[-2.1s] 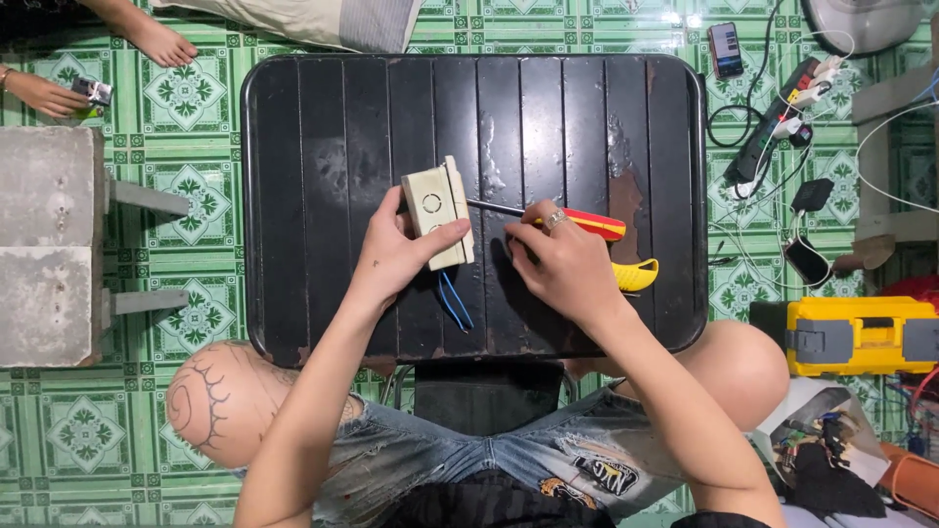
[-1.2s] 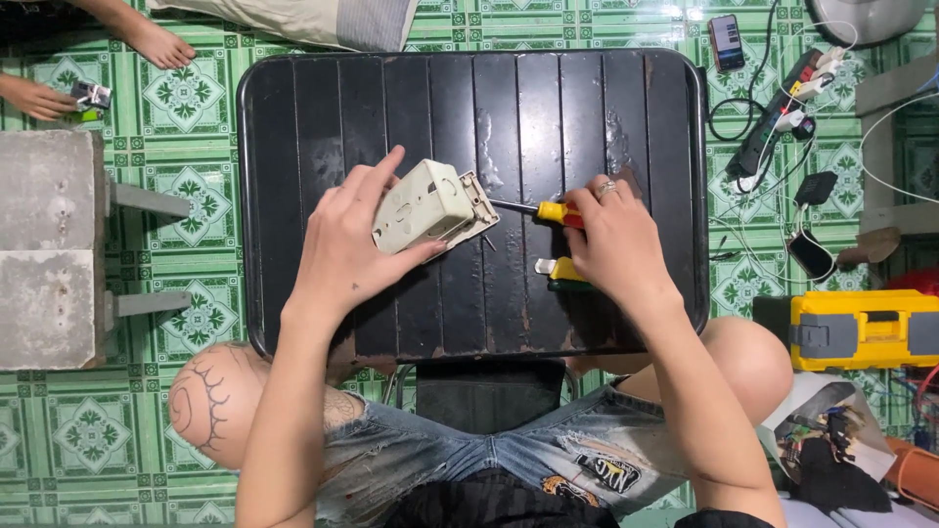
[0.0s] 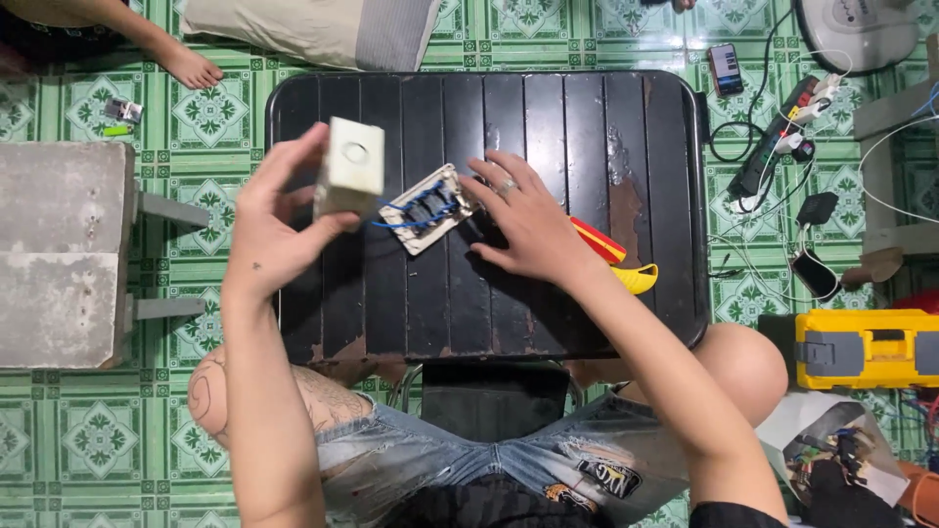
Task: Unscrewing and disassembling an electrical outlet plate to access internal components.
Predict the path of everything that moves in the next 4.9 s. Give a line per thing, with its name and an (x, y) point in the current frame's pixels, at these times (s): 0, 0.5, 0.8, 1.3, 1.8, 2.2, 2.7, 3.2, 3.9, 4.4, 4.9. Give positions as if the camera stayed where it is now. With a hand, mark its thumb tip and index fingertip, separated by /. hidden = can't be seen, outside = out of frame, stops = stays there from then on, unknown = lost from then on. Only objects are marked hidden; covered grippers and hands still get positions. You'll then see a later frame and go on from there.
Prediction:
cream plastic outlet back box: (351, 170) (319, 204) (226, 182) (304, 170) (324, 209) (341, 201) (330, 208) stops
outlet plate with blue wires: (428, 210) (436, 220) (455, 204) (472, 194) (472, 194) (472, 194) (472, 194) (469, 227) (430, 209) (423, 191) (430, 182)
large yellow and red screwdriver: (580, 232) (580, 232) (580, 232) (569, 217) (591, 201) (589, 187) (617, 193) (621, 208) (634, 199) (601, 184) (615, 210)
left hand: (367, 219)/(325, 126) (355, 236)/(332, 155) (248, 176)/(264, 123) (330, 178)/(336, 129) (275, 204)/(283, 202) (303, 197)/(308, 196) (459, 211)/(459, 182) (465, 255)/(450, 218) (448, 239)/(416, 184) (432, 214)/(423, 187) (434, 214)/(424, 173)
right hand: (474, 247)/(459, 180) (453, 246)/(433, 198) (457, 248)/(433, 171) (587, 250)/(594, 222) (601, 239)/(617, 216) (593, 219)/(612, 197) (639, 185)/(638, 176) (640, 207)/(642, 190) (699, 192)/(673, 185) (661, 192)/(644, 185) (697, 194)/(662, 189)

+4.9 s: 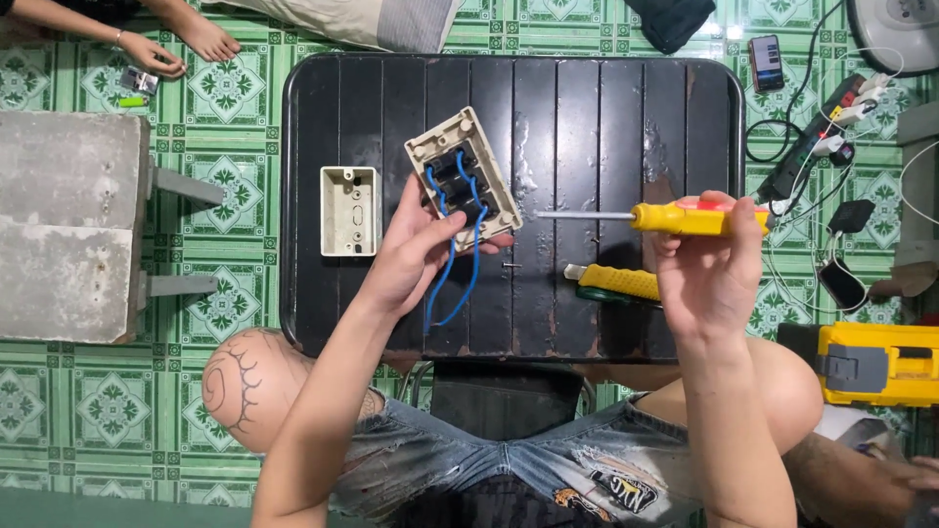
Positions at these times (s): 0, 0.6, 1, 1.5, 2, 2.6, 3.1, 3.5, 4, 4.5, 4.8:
outlet plate with blue wires: (462, 179) (452, 173) (376, 155) (476, 199) stops
large yellow and red screwdriver: (660, 219) (675, 221) (697, 215) (715, 219) (671, 253) (627, 255) (628, 260) (625, 257) (628, 263) (634, 321) (625, 285)
left hand: (466, 215)/(456, 168) (457, 218)/(446, 159) (392, 188)/(366, 148) (472, 221)/(449, 177) (421, 261)/(425, 247) (431, 261)/(428, 257) (424, 258)/(425, 252) (411, 221)/(426, 220) (487, 261)/(489, 249) (520, 294)/(524, 272) (519, 274)/(527, 264)
right hand: (753, 205)/(711, 196) (750, 204)/(717, 210) (754, 209)/(746, 203) (787, 209)/(771, 206) (626, 231)/(644, 238) (605, 270)/(599, 238) (599, 273)/(594, 242) (600, 269)/(600, 244) (578, 260)/(586, 251) (575, 323)/(577, 301) (585, 273)/(583, 263)

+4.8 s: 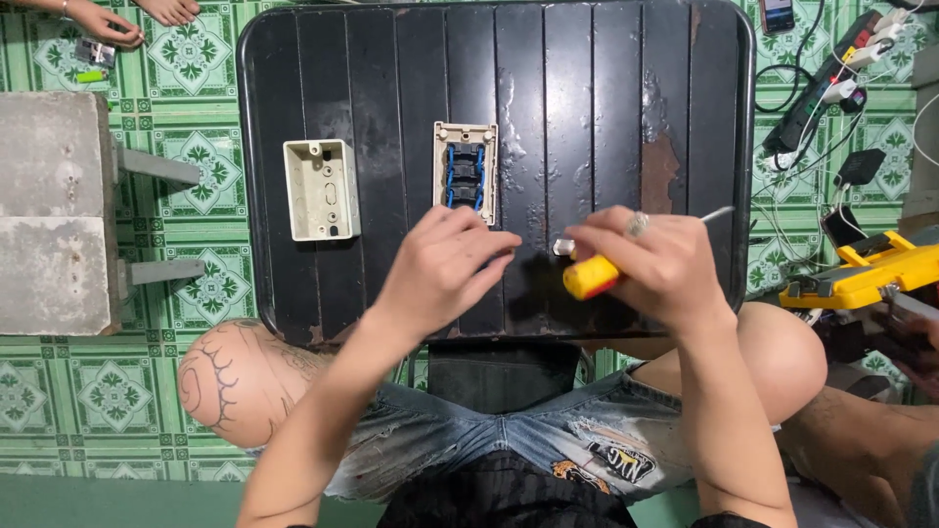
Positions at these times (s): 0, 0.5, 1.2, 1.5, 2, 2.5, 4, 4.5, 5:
outlet plate with blue wires: (465, 175) (465, 175) (469, 181) (474, 181) (500, 201) (520, 205) stops
large yellow and red screwdriver: (624, 260) (606, 229) (599, 234) (605, 234) (598, 239) (607, 261) (600, 283) (597, 280) (594, 278)
left hand: (508, 253)/(515, 242) (461, 213)/(432, 161) (470, 215)/(454, 150) (467, 219)/(473, 153) (488, 222)/(483, 180) (493, 258)/(494, 174) (483, 234)/(466, 161) stops
right hand: (580, 248)/(577, 237) (577, 243)/(561, 216) (568, 245)/(557, 215) (572, 248)/(563, 216) (568, 244)/(561, 198) (558, 241)/(561, 219) (551, 266)/(555, 255) (550, 263)/(554, 251) (553, 253)/(553, 248)

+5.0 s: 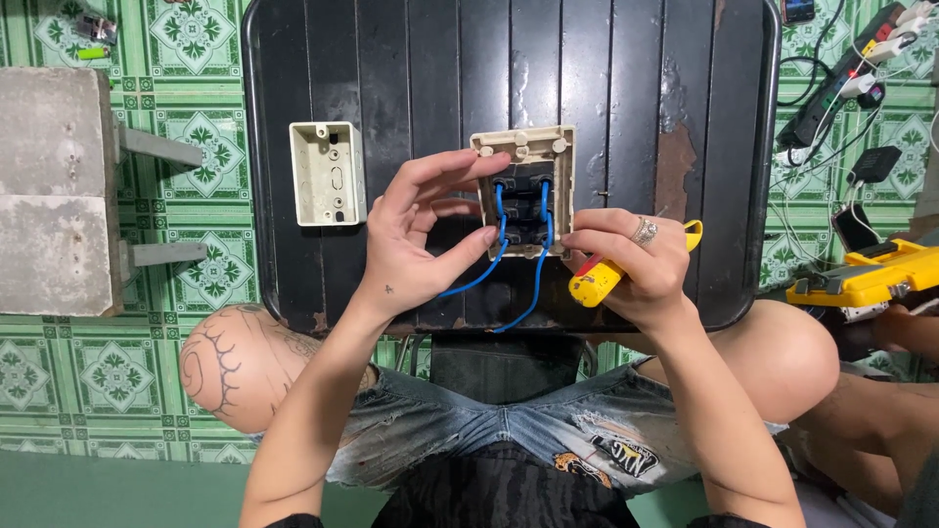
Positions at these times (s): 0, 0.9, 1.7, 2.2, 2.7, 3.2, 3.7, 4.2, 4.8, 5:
outlet plate with blue wires: (525, 195) (528, 202) (516, 176) (433, 128) (461, 161) (470, 182) (473, 184) (475, 186) (476, 197) (475, 197)
large yellow and red screwdriver: (606, 273) (616, 283) (619, 275) (736, 163) (687, 182) (648, 174) (659, 186) (645, 201) (704, 180) (702, 182)
left hand: (500, 230)/(476, 152) (499, 225)/(478, 141) (489, 217)/(455, 121) (439, 177)/(375, 80) (466, 194)/(454, 123) (439, 213)/(450, 117) (472, 219)/(467, 140) (459, 222)/(485, 148) (464, 231)/(486, 156) (461, 231)/(492, 173)
right hand: (565, 245)/(565, 241) (570, 256)/(570, 250) (571, 234)/(563, 217) (710, 201)/(729, 141) (670, 203)/(644, 151) (665, 193)/(638, 149) (655, 177)/(712, 162) (637, 210)/(684, 179) (725, 175)/(769, 160) (721, 173)/(763, 161)

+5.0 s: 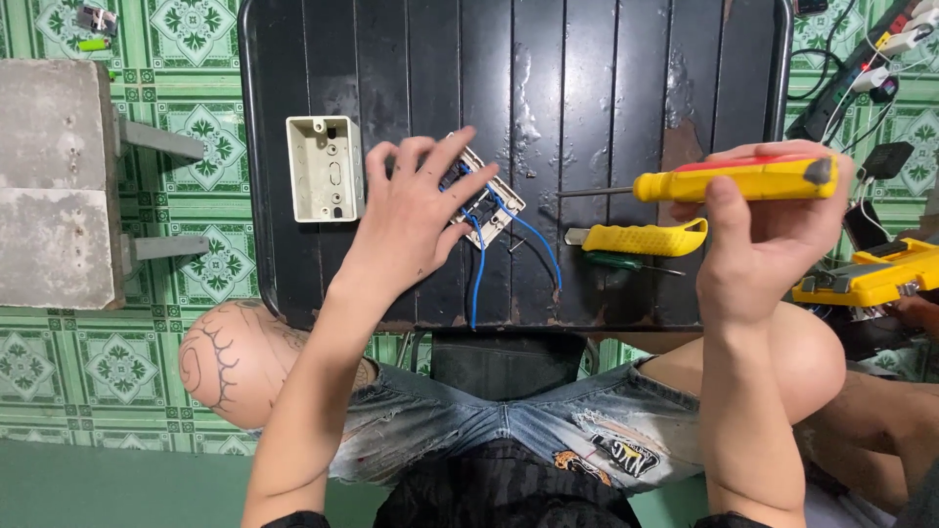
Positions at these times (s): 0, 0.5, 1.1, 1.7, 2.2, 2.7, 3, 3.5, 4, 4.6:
outlet plate with blue wires: (472, 194) (455, 192) (463, 202) (486, 217) (510, 248) (511, 250) (508, 248) (507, 241) (508, 246) (498, 235)
large yellow and red screwdriver: (701, 183) (712, 159) (637, 139) (625, 139) stops
small green screwdriver: (627, 263) (627, 263) (627, 263) (626, 277) (678, 260) (624, 251) (616, 252) (602, 276) (602, 276) (600, 234)
left hand: (459, 228)/(491, 169) (454, 218)/(463, 172) (470, 232)/(477, 178) (483, 243)/(490, 190) (518, 283)/(522, 226) (523, 281)/(528, 233) (525, 283)/(526, 228) (524, 277)/(526, 225) (520, 280)/(531, 234) (509, 263)/(521, 205)
right hand: (724, 172)/(768, 160) (730, 153)/(777, 141) (650, 181)/(648, 166) (610, 285)/(620, 269) (700, 269)/(762, 253) (644, 260)/(695, 246) (626, 260)/(680, 253) (602, 287)/(637, 294) (605, 286)/(641, 290) (610, 246)/(645, 237)

